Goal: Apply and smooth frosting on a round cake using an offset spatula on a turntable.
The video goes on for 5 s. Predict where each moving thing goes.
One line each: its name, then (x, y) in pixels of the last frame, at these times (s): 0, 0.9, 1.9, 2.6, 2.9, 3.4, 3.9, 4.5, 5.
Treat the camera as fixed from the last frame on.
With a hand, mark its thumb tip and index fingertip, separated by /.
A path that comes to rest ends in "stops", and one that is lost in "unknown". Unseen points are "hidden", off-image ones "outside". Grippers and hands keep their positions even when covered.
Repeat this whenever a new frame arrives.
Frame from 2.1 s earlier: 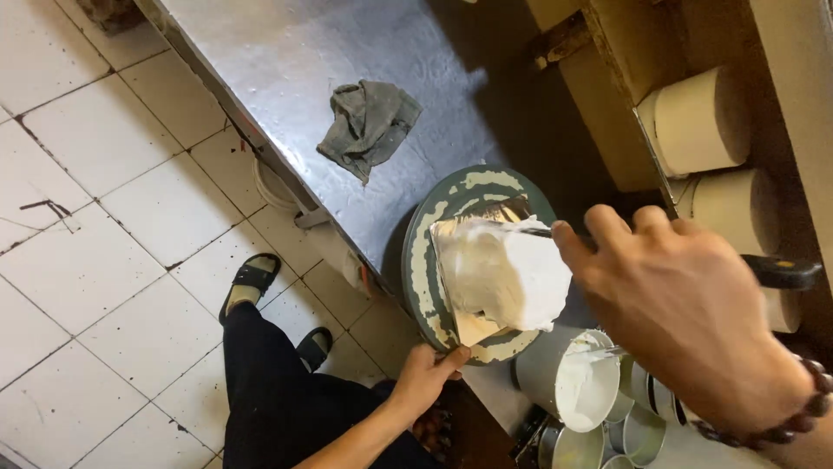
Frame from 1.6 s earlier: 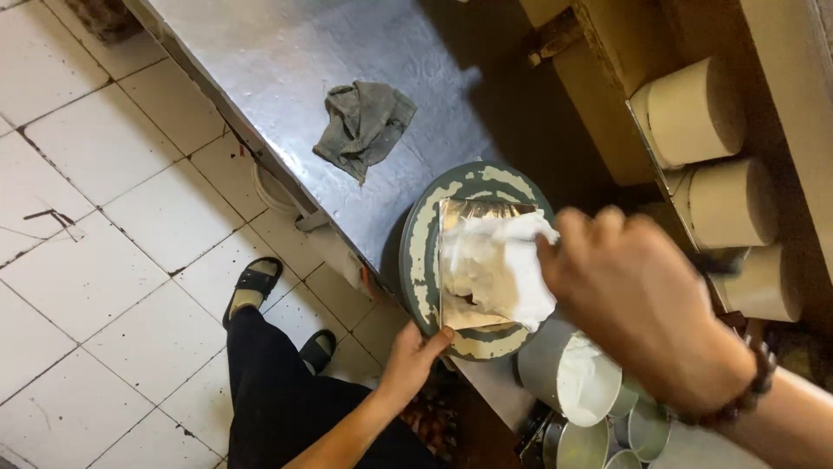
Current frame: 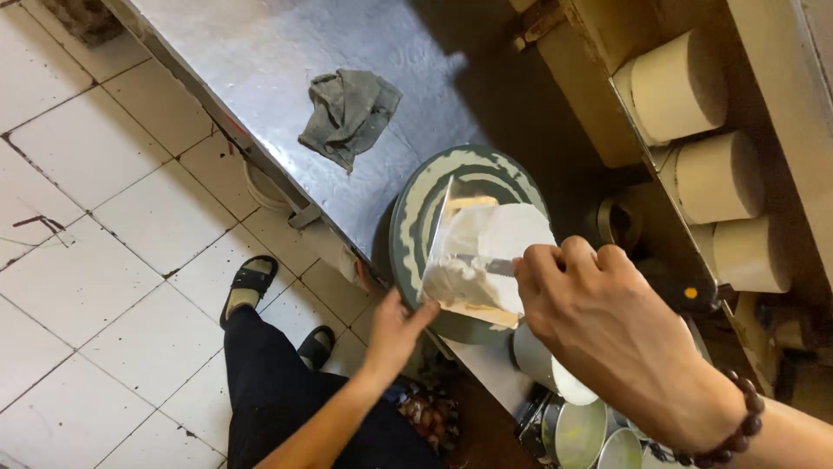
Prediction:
black-handled offset spatula: (510, 268) (571, 386) (555, 363) (500, 337) (490, 337) (536, 360) (526, 360) (511, 355) (505, 351)
worn green cake turntable: (469, 244) (455, 237) (502, 274) (493, 269) (493, 269) (495, 267) (503, 279) (514, 286) (499, 277)
white frosted cake on foil board: (489, 258) (440, 223) (458, 251) (452, 262) (448, 258) (450, 235) (468, 247) (487, 255) (483, 253)
left hand: (437, 309)/(430, 285) (329, 274)/(346, 262) (393, 238)/(387, 194) (431, 190)/(433, 169) (435, 179)/(435, 175) (386, 262)/(368, 249) (398, 325)/(388, 311) (414, 278)/(409, 273) (410, 310)/(404, 300)
right hand: (557, 281)/(546, 247) (571, 438)/(578, 411) (517, 383)/(516, 376) (466, 347)/(468, 344) (459, 345)/(457, 341) (523, 411)/(545, 383) (514, 429)/(535, 389) (494, 426)/(515, 387) (483, 424)/(509, 383)

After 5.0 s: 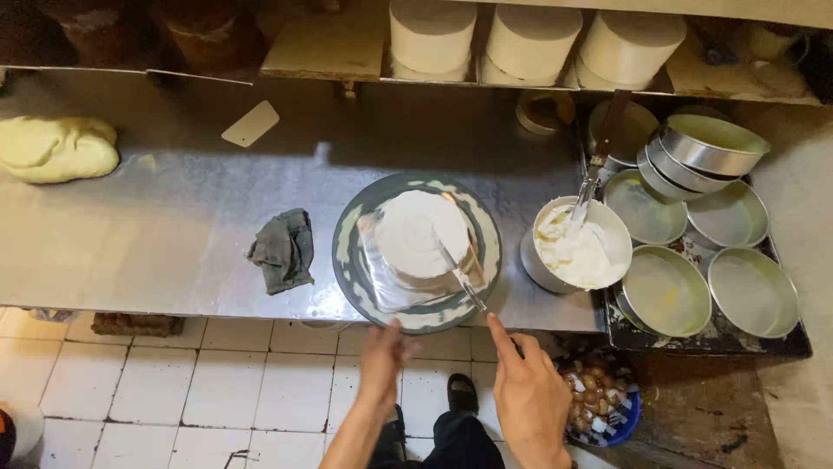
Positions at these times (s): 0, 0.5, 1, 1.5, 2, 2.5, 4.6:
worn green cake turntable: (416, 254) (419, 259) (421, 261) (421, 265) (422, 264) (420, 260) (394, 263)
white frosted cake on foil board: (420, 238) (422, 240) (419, 247) (426, 254) (423, 249) (422, 250) (403, 252)
left hand: (397, 325)/(402, 317) (413, 340)/(425, 343) (386, 326)/(401, 331) (416, 348)/(429, 360) (407, 342)/(422, 353) (420, 357)/(434, 364) (424, 352)/(426, 352)
right hand: (508, 361)/(492, 317) (501, 363)/(486, 322) (495, 365)/(483, 321) (495, 370)/(484, 326) stops

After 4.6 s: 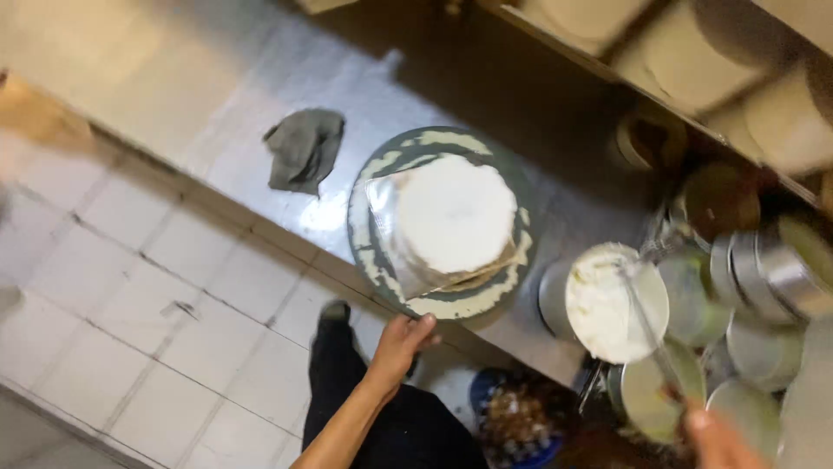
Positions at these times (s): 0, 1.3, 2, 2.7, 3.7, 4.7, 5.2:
black-handled offset spatula: hidden (422, 212) (418, 216) (430, 216) (432, 221) (443, 217) (441, 220)
worn green cake turntable: (442, 224) (456, 210) (457, 210) (459, 210) (451, 207) stops
white frosted cake on foil board: (452, 216) (487, 199) (482, 193) (489, 195) (475, 191) stops
left hand: (432, 325)/(431, 324) (403, 271)/(416, 257) (430, 287)/(446, 271) (448, 308)/(460, 298) (421, 280)/(435, 264) (391, 262)/(402, 244) (389, 257)/(397, 238)

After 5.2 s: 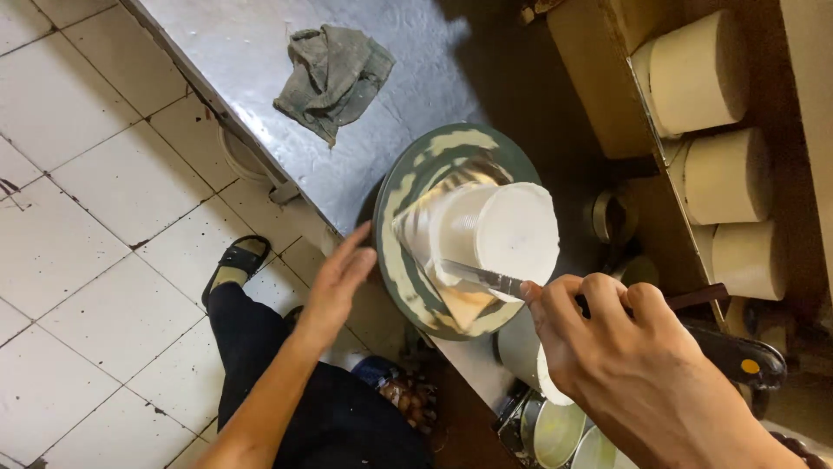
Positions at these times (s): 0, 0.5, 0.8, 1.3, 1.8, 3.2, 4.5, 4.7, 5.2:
black-handled offset spatula: (517, 288) (515, 285) (516, 284) (519, 284) (518, 290) (505, 382) (469, 373) (470, 360) (474, 354)
worn green cake turntable: (458, 232) (459, 233) (455, 234) (452, 232) (456, 229) (398, 179) (437, 231) (434, 229) (430, 228)
white frosted cake on foil board: (497, 237) (495, 233) (494, 231) (497, 230) (496, 232) (410, 155) (447, 227) (443, 222) (445, 219)
left hand: (372, 261)/(370, 232) (370, 259)/(369, 229) (404, 319)/(408, 302) (408, 323)/(408, 306) (409, 319)/(410, 297) (320, 285)/(318, 242) (347, 235)/(353, 234) (339, 231)/(339, 228) (345, 255)/(340, 265)
right hand: (585, 309)/(544, 262) (587, 312)/(538, 261) (585, 309)/(536, 258) (598, 311)/(538, 262) (596, 311)/(540, 262) (496, 443)/(514, 401) (481, 399)/(485, 389) (481, 384)/(482, 376) (482, 373)/(485, 364)

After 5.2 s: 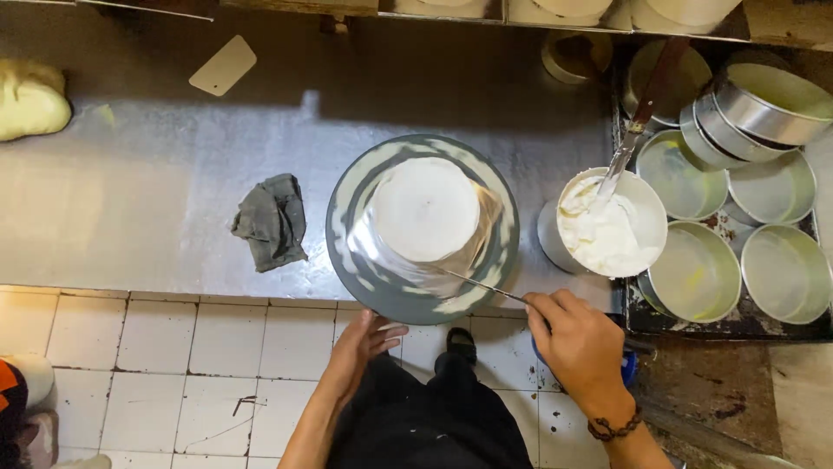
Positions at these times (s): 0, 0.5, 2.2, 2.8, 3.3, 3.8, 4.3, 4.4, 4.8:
black-handled offset spatula: (514, 297) (518, 304) (626, 319) (571, 323) (497, 267) (483, 307) (476, 314) (474, 314) (468, 312)
worn green cake turntable: (422, 229) (419, 230) (392, 238) (398, 229) (398, 226) (400, 220) stops
white frosted cake on foil board: (426, 212) (426, 219) (388, 221) (397, 218) (395, 215) (404, 208) (411, 199) (410, 199) (401, 198)
left hand: (367, 311)/(394, 306) (328, 297)/(337, 277) (314, 332)/(324, 313) (317, 290)/(325, 272) (321, 271)/(314, 256) (338, 296)/(345, 283) (359, 293)/(371, 286) stops
right hand: (534, 306)/(532, 297) (541, 313)/(537, 304) (644, 360)/(638, 353) (599, 376)/(603, 357) (515, 293)/(518, 290) (500, 335)/(504, 328) (494, 342)/(498, 334) (491, 341)/(496, 333) (486, 341)/(491, 333)

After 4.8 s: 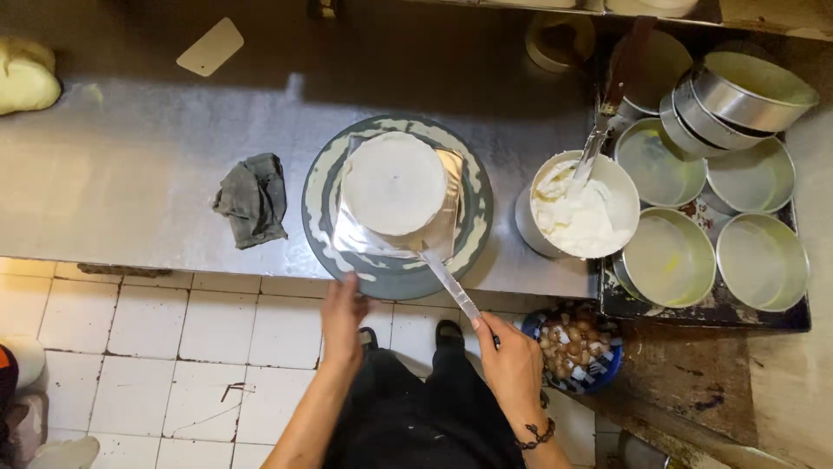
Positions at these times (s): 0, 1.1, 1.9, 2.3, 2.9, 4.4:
black-handled offset spatula: (461, 297) (445, 312) (585, 337) (489, 233) (455, 236) (472, 231)
worn green cake turntable: (397, 207) (383, 218) (396, 217) (392, 217) (392, 223) (393, 226)
white frosted cake on foil board: (394, 186) (388, 205) (402, 206) (393, 205) stops
left hand: (351, 280)/(363, 277) (350, 301)/(353, 284) (338, 286)/(345, 273) (347, 292)/(343, 271) (337, 292)/(340, 273) (326, 285)/(327, 267)
right hand: (479, 324)/(484, 317) (466, 342)/(470, 335) (598, 411)/(593, 371) (517, 297)/(504, 253) (483, 298)/(468, 256) (495, 294)/(485, 251)

